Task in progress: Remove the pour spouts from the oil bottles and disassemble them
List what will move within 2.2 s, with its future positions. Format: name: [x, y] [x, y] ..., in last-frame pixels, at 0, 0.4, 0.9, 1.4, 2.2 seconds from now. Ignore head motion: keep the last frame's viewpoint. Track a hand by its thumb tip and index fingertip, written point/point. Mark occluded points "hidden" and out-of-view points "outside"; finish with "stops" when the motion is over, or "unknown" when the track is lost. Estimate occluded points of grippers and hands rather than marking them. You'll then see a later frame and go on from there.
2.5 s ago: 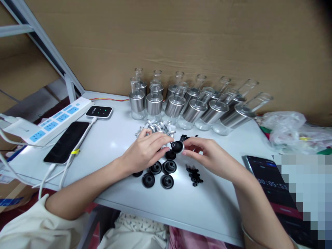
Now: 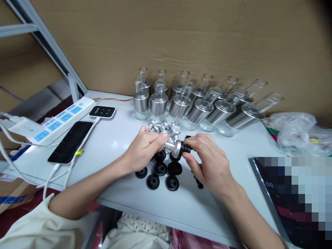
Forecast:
silver metal pour spout: [173, 148] [170, 146] [151, 117] hidden hidden
black ribbed spout stopper: [183, 149] [182, 148] [214, 135] [189, 149] [179, 156]
left hand: [167, 134]/[155, 153] [170, 132]/[153, 147] [147, 114]/[140, 127] [162, 134]/[162, 132] [162, 134]/[161, 135]
right hand: [183, 153]/[181, 149] [182, 153]/[179, 147] [207, 143]/[211, 133] [189, 152]/[191, 145] [181, 154]/[173, 151]

